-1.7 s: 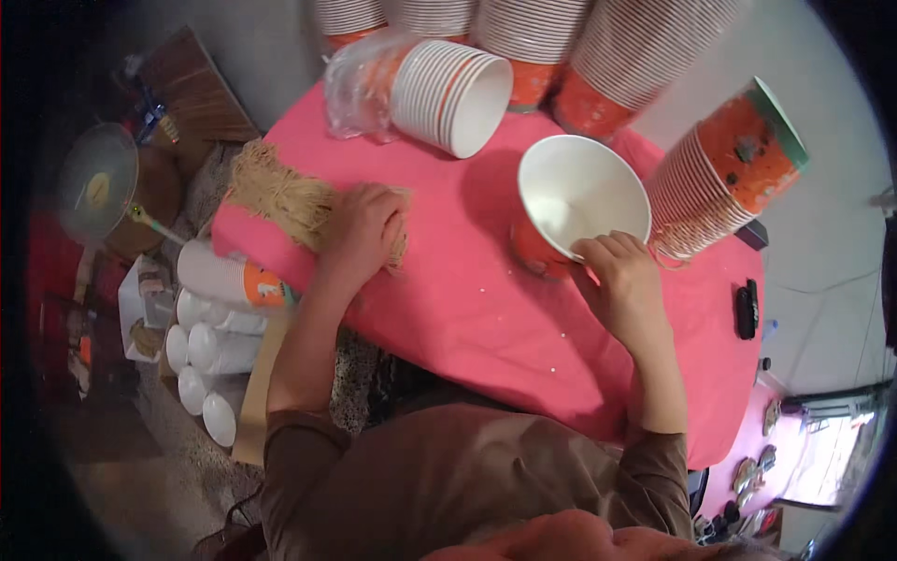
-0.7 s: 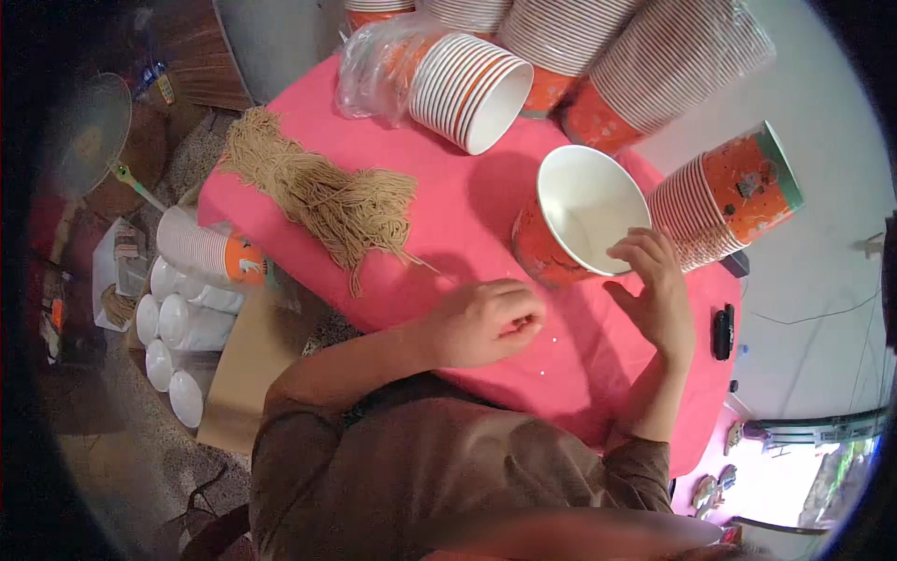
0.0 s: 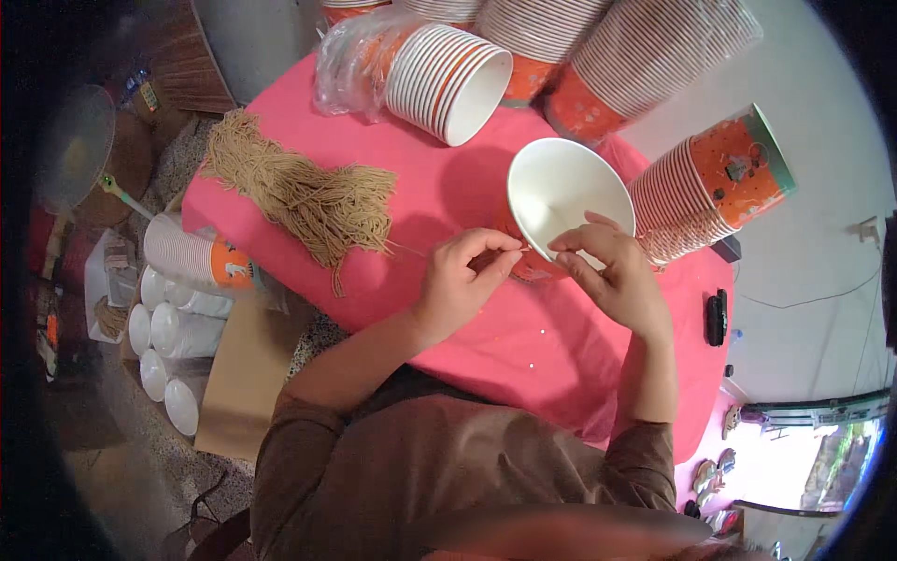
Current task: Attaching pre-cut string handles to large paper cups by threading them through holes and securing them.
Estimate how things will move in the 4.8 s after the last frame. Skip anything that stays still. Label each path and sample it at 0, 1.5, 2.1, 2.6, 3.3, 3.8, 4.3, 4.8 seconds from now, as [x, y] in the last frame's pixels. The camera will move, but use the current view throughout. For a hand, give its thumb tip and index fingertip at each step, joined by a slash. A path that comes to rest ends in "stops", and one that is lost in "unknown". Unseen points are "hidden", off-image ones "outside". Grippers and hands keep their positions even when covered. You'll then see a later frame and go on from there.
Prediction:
single tan string handle: [421, 254] [562, 245] [482, 246] [447, 215] [545, 236] [543, 244] [517, 279] [509, 278]
left hand: [514, 256]/[514, 246] [445, 279]/[459, 275] [448, 230]/[458, 222] [378, 178]/[392, 187] [533, 249]/[538, 245] [510, 246]/[515, 244] [511, 257]/[518, 256] [513, 262]/[515, 258]
right hand: [566, 258]/[562, 249] [728, 248]/[730, 248] [579, 253]/[583, 250] [583, 246]/[590, 244] [572, 216]/[574, 202] [586, 255]/[592, 241] [529, 264]/[525, 249] [530, 245]/[534, 243]

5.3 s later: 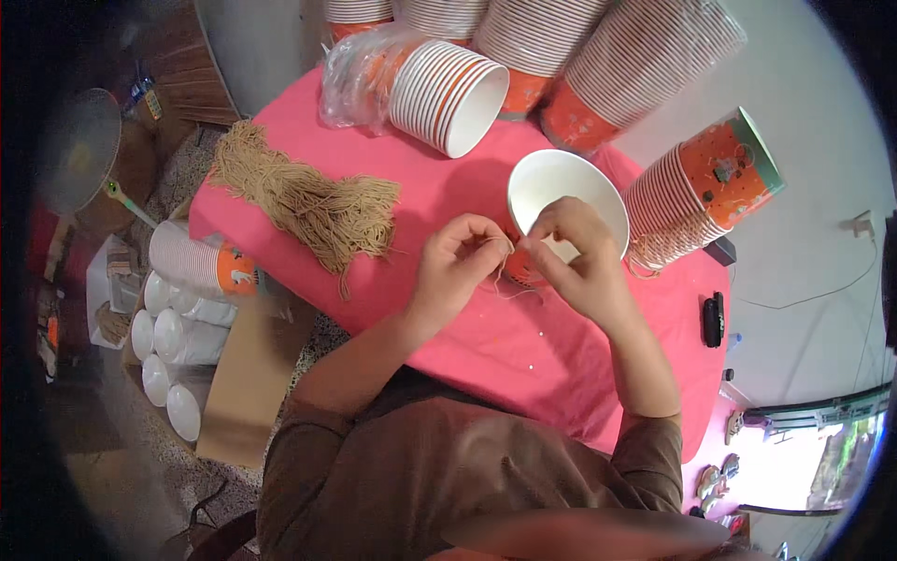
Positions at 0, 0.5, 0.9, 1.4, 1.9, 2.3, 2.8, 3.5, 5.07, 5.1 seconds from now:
single tan string handle: [499, 280] [515, 277] [513, 283] [518, 283] [519, 281] [525, 279] [527, 282] [536, 280] [521, 298] [521, 297]
left hand: [501, 244]/[503, 243] [502, 248]/[505, 252] [499, 249]/[507, 251] [518, 259]/[522, 254] [520, 258]/[525, 250] [525, 259]/[527, 248] [522, 270]/[527, 264] [523, 270]/[527, 265] [514, 307]/[518, 308] [514, 307]/[517, 309]
right hand: [530, 246]/[541, 241] [536, 264]/[536, 253] [525, 265]/[529, 252] [540, 264]/[542, 254] [563, 253]/[563, 251] [560, 259]/[560, 257] [552, 270]/[550, 265] [560, 275]/[563, 275] [523, 326]/[531, 318] [524, 327]/[531, 319]

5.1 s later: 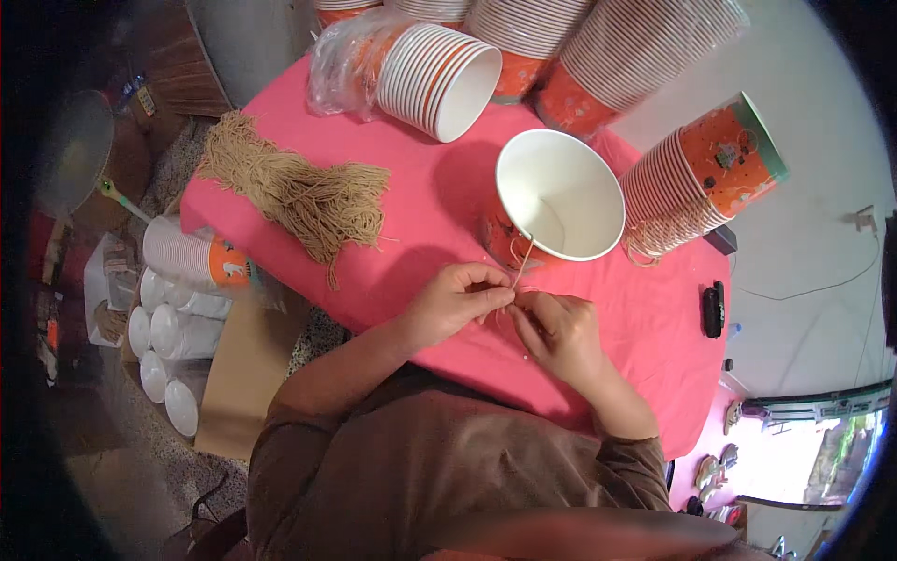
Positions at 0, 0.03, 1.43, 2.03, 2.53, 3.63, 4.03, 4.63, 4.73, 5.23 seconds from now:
large orange paper cup with white inside: [555, 201] [555, 201] [555, 201] [566, 199] [570, 194] [572, 195] [570, 193] [569, 192] [569, 192] [554, 211]
single tan string handle: [514, 286] [515, 285] [480, 326] [475, 326] [474, 323] [473, 323] [470, 319] [472, 317] [472, 317] [527, 281]
left hand: [508, 295]/[512, 296] [507, 295]/[511, 297] [529, 239]/[533, 242] [524, 240]/[525, 250] [525, 223]/[524, 228] [523, 237]/[525, 233] [516, 240]/[518, 238] [480, 222]/[485, 214] [478, 210]/[488, 199] [484, 172]/[495, 175]
right hand: [517, 315]/[525, 307] [518, 316]/[525, 308] [471, 390]/[475, 382] [468, 381]/[472, 372] [466, 388]/[471, 380] [548, 250]/[541, 224] [538, 247]/[538, 227] [538, 295]/[547, 271] [508, 301]/[516, 271] [579, 334]/[575, 334]

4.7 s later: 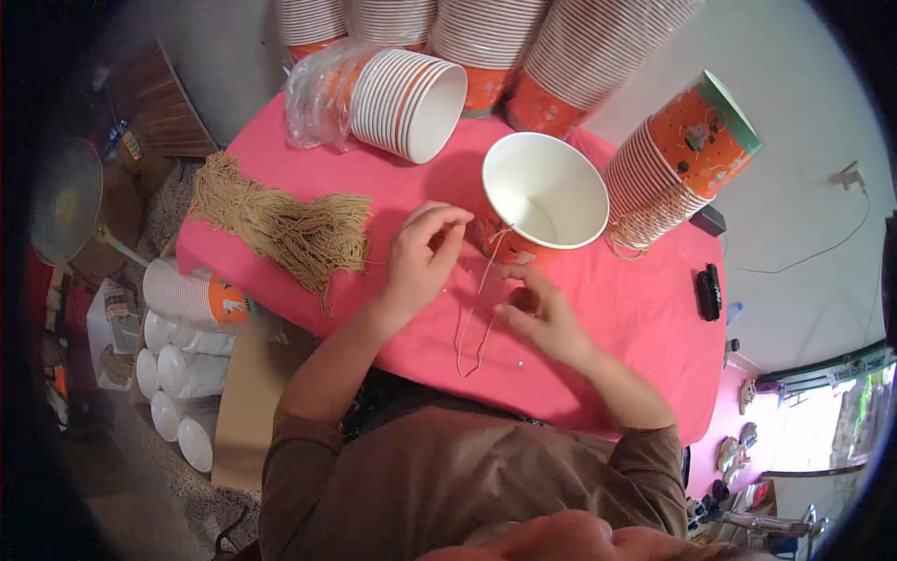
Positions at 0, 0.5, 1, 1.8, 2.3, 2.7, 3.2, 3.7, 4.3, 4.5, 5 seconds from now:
large orange paper cup with white inside: [541, 198] [531, 218] [535, 227] [530, 211] [534, 211] [534, 211] [520, 207] [521, 208] [520, 208] [524, 216] [544, 215]
single tan string handle: [462, 330] [507, 289] [587, 198] [599, 199] [556, 213] [535, 212] [524, 200] [514, 203] [506, 216] [513, 217] [519, 218]
left hand: [457, 226]/[466, 215] [459, 189]/[470, 190] [494, 305]/[507, 283] [537, 281]/[541, 287] [493, 283]/[497, 272] [531, 280]/[528, 257] [524, 265]/[528, 258] [529, 269]/[529, 262] [493, 270]/[500, 253] [487, 282]/[492, 269] [482, 298]/[493, 284]
right hand: [497, 311]/[501, 281] [564, 334]/[560, 335] [667, 211]/[650, 202] [640, 208]/[631, 194] [591, 234]/[600, 197] [556, 281]/[554, 274] [560, 236]/[561, 233] [548, 237]/[550, 234] [548, 249]/[550, 246] [545, 272]/[551, 268] [542, 293]/[549, 286]

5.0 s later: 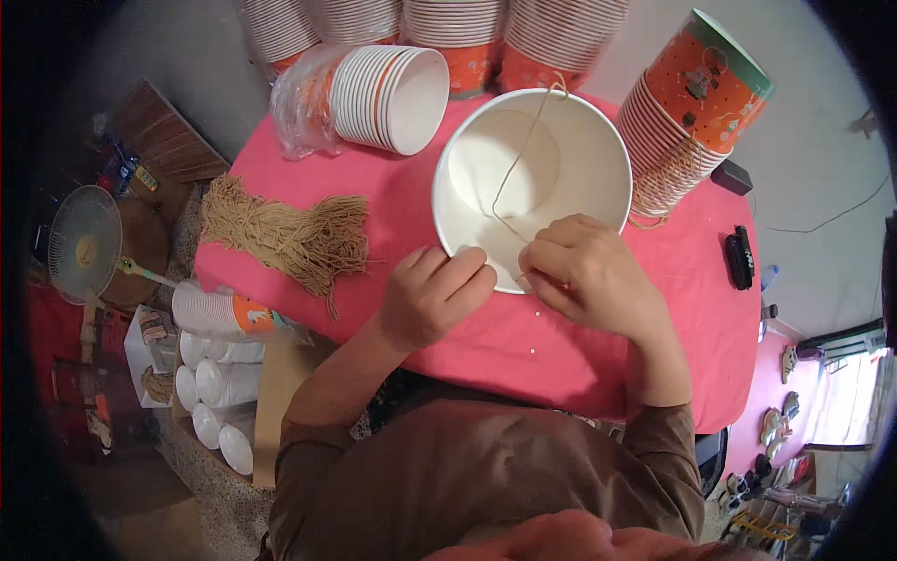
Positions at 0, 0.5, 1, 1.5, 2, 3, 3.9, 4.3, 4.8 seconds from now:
single tan string handle: [498, 199] [499, 198] [503, 197] [523, 199] [522, 175] [497, 187] [507, 198] [500, 182] [504, 181]
left hand: [475, 288]/[484, 272] [475, 287]/[483, 274] [478, 288]/[487, 275] [474, 250]/[488, 235] [484, 232]/[472, 221] [476, 185]/[478, 158] [502, 222]/[507, 213] [488, 212]/[501, 217] [491, 216]/[499, 219]
right hand: [534, 278]/[541, 270] [540, 278]/[538, 272] [536, 282]/[537, 272] [536, 284]/[522, 263] [525, 222]/[515, 212] [510, 216]/[494, 180] [504, 194]/[493, 180] [517, 216]/[510, 202] [516, 219]/[521, 207]

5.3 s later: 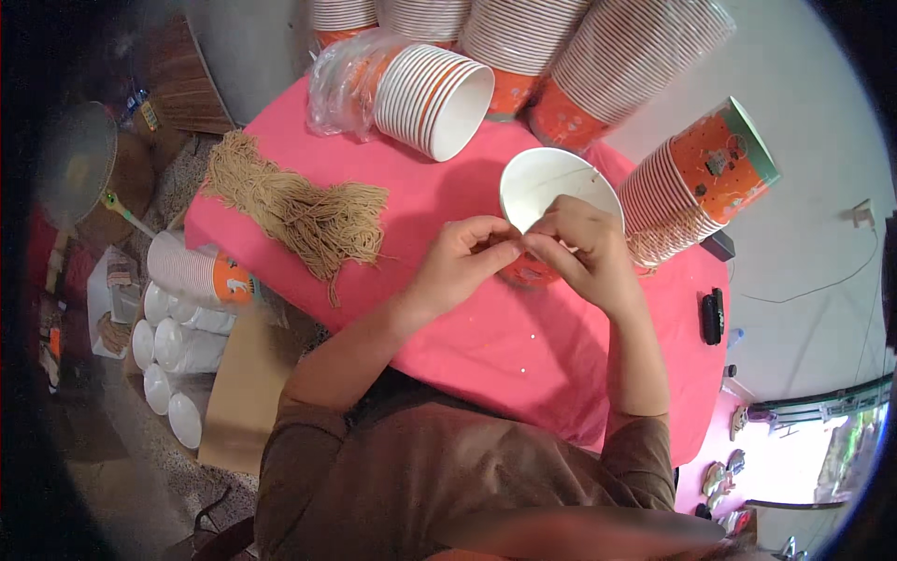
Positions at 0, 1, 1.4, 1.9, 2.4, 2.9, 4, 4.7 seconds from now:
large orange paper cup with white inside: [558, 217] [558, 217] [558, 217] [558, 217] [558, 217] [558, 217] [560, 242] [588, 267]
single tan string handle: [547, 196] [543, 192] [544, 196] [537, 211] [539, 218] [539, 220] [550, 197] [557, 257]
left hand: [516, 245]/[526, 239] [500, 235]/[500, 233] [498, 232]/[503, 236] [509, 234]/[515, 235] [514, 248]/[517, 251] [522, 246]/[518, 231] [505, 242]/[497, 237] [536, 262]/[536, 257]
right hand: [533, 243]/[539, 236] [524, 232]/[540, 228] [523, 249]/[523, 235] [547, 218]/[544, 218] [557, 210]/[560, 205] [550, 231]/[552, 226] [578, 191]/[580, 178] [560, 266]/[560, 253]

